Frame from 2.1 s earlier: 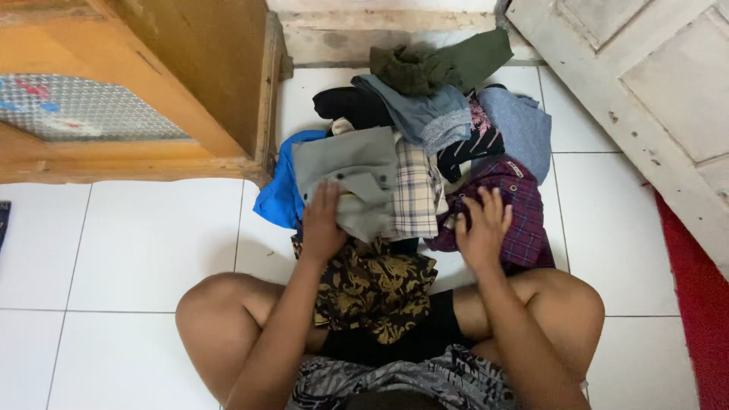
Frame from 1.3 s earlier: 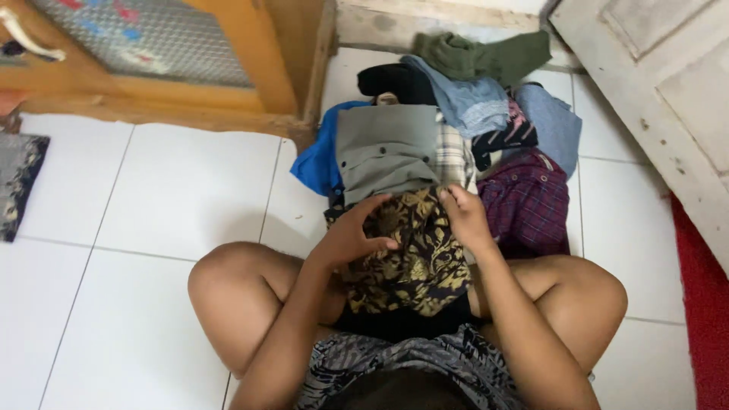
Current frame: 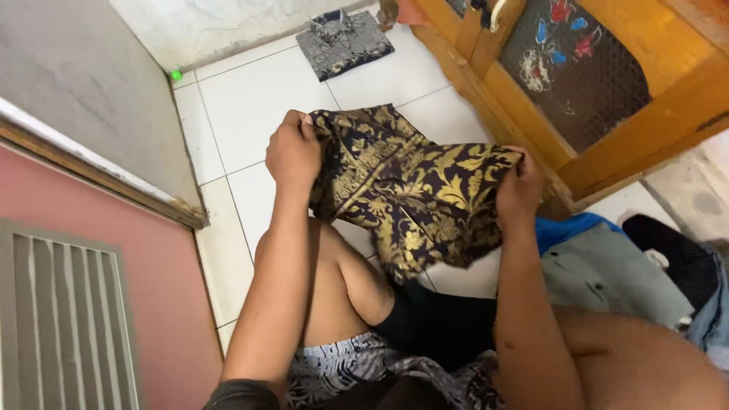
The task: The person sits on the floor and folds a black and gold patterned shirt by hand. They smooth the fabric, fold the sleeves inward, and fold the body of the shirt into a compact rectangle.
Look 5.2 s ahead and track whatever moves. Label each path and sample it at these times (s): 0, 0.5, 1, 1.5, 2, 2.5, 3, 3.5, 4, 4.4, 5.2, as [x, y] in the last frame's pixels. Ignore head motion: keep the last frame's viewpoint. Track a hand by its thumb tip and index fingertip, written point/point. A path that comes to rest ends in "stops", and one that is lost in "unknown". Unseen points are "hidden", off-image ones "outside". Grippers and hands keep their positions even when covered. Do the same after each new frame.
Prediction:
black and gold patterned shirt: [412, 194] [383, 194] [374, 204] [366, 202] [351, 205] [354, 205] [352, 193] [359, 178] [344, 147] [338, 128] [359, 137]
left hand: [305, 119]/[308, 127] [273, 173]/[259, 153] [355, 207]/[351, 186] [258, 168]/[251, 163] [349, 202]/[347, 203] [349, 207]/[349, 197] [343, 182]/[340, 189] [354, 196]/[342, 188] [354, 157]/[341, 153] [345, 157]/[338, 155] [334, 165]/[327, 164]
right hand: [511, 160]/[500, 151] [472, 151]/[466, 136] [422, 222]/[427, 202] [426, 195]/[427, 192] [418, 214]/[420, 215] [412, 218]/[408, 203] [438, 140]/[438, 145] [407, 245]/[397, 225] [424, 164]/[419, 156] [413, 151]/[408, 143] [370, 174]/[361, 169]

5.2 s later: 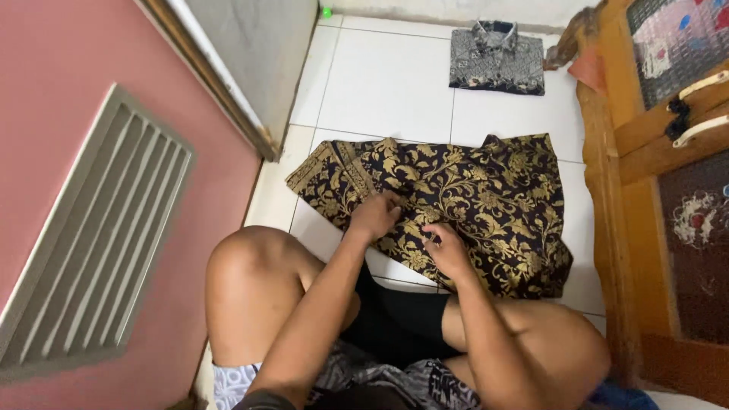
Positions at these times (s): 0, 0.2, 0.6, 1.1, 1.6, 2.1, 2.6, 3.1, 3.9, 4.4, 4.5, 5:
black and gold patterned shirt: [447, 207] [443, 210] [435, 205] [442, 204] [449, 198] [446, 198] [442, 178] [438, 188] [432, 191] [431, 193] [434, 193] [427, 193]
left hand: [399, 208]/[397, 201] [398, 223]/[397, 213] [341, 221]/[344, 214] [365, 226]/[375, 208] [371, 205]/[368, 206] [386, 182]/[386, 186] [386, 111]/[375, 79] [415, 164]/[409, 145] [407, 184]/[411, 170] [406, 244]/[410, 234] [405, 247]/[408, 237] [389, 253]/[395, 246]
right hand: [424, 242]/[423, 230] [429, 246]/[428, 234] [408, 246]/[419, 218] [416, 259]/[414, 237] [435, 226]/[438, 209] [434, 236]/[433, 209] [444, 211]/[445, 203] [476, 191]/[495, 180] [486, 241]/[499, 229] [469, 285]/[478, 260] [446, 292]/[459, 263] [472, 269]/[477, 294]

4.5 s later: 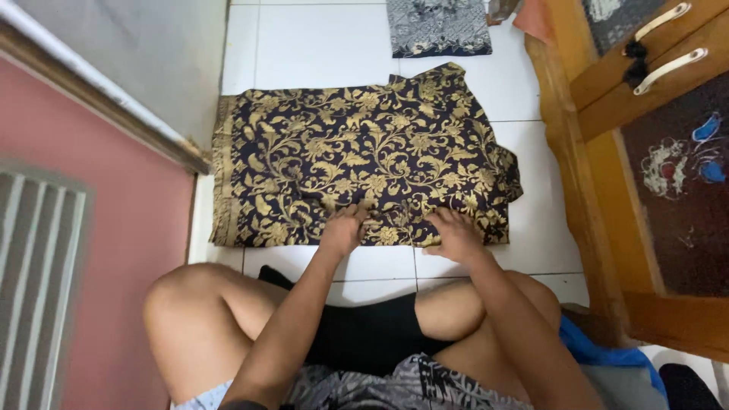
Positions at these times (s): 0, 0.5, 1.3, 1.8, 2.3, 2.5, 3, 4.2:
black and gold patterned shirt: [367, 165] [363, 173] [370, 180] [369, 181] [367, 180] [375, 183] [362, 188] [362, 191]
left hand: [368, 231]/[365, 219] [358, 252]/[359, 240] [352, 218]/[348, 194] [357, 204]/[347, 179] [320, 208]/[304, 190] [301, 240]/[292, 234] [343, 242]/[320, 215] [359, 241]/[351, 216]
right hand: [428, 252]/[425, 219] [444, 224]/[460, 244] [438, 203]/[452, 185] [434, 193]/[453, 178] [392, 207]/[404, 186] [396, 214]/[405, 191] [384, 261]/[386, 223] [394, 233]/[402, 211]

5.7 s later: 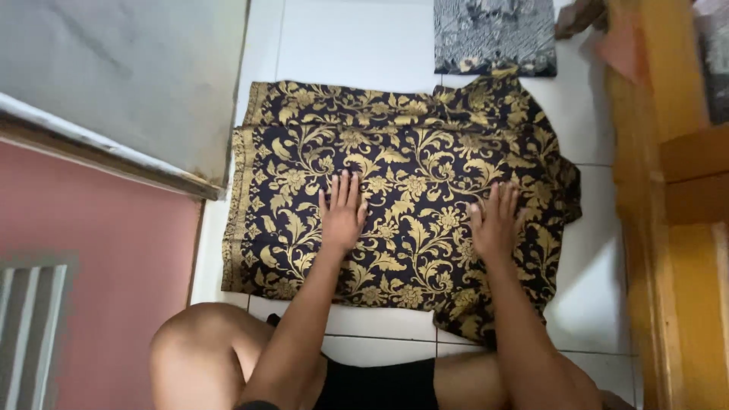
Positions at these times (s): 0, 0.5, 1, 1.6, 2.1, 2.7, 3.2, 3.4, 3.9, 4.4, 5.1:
black and gold patterned shirt: [401, 203] [403, 225] [423, 248] [412, 210] [394, 198] [396, 227] [397, 231] [400, 218] [403, 201] stops
left hand: [365, 204]/[355, 176] [349, 271]/[345, 247] [404, 282]/[397, 246] [367, 242]/[361, 216] [360, 232]/[357, 201] [345, 282]/[338, 256] [329, 306]/[324, 275] [339, 286]/[336, 255] [356, 255]/[346, 229] [268, 247]/[244, 233] [281, 252]/[260, 235]
right hand: [474, 203]/[496, 182] [454, 293]/[469, 262] [441, 283]/[453, 258] [433, 240]/[437, 213] [401, 228]/[406, 199] [405, 276]/[417, 247] [397, 292]/[403, 260] [398, 275]/[401, 243] [380, 256]/[389, 230] stops

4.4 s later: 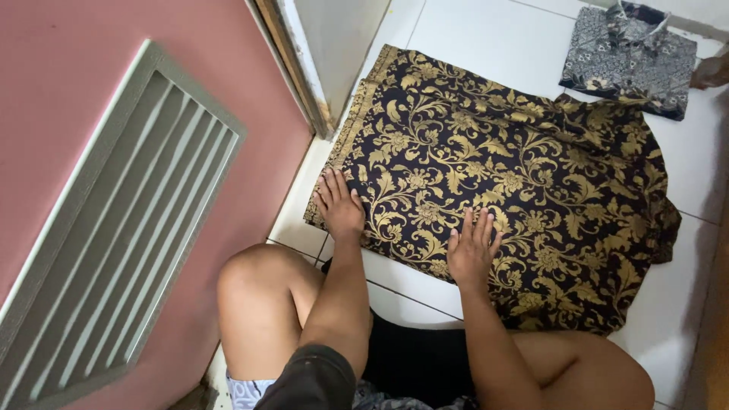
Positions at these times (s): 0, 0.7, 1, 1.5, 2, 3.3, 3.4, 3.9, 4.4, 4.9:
black and gold patterned shirt: [496, 188] [498, 188] [492, 188] [490, 198] [497, 222] [490, 186] [491, 186] [492, 190] [495, 189] [491, 194]
left hand: [354, 190]/[336, 172] [366, 198]/[351, 177] [365, 198]/[346, 178] [425, 249]/[427, 220] [452, 274]/[459, 241] [496, 246]/[501, 218] [496, 246]/[502, 219] [496, 247]/[501, 219] [460, 218]/[459, 193] [386, 173]/[368, 151]
right hand: [455, 231]/[471, 209] [454, 231]/[470, 209] [467, 232]/[492, 220] [458, 264]/[480, 248] [543, 300]/[569, 276] [593, 280]/[621, 280] [601, 270]/[630, 265] [593, 287]/[622, 290] [524, 251]/[546, 234] [523, 254]/[546, 236]

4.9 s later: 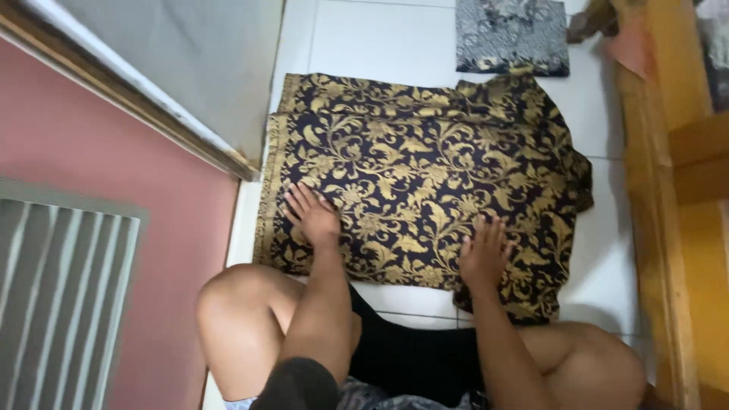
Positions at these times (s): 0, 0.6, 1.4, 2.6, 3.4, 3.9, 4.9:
left hand: [323, 198]/[299, 182] [335, 171]/[321, 154] [392, 201]/[388, 176] [414, 207]/[410, 182] [401, 205]/[397, 182] [309, 176]/[294, 161] [352, 176]/[349, 160]
right hand: [467, 239]/[482, 216] [404, 216]/[415, 191] [494, 207]/[516, 190] [496, 207]/[514, 189] [417, 200]/[425, 177] stops

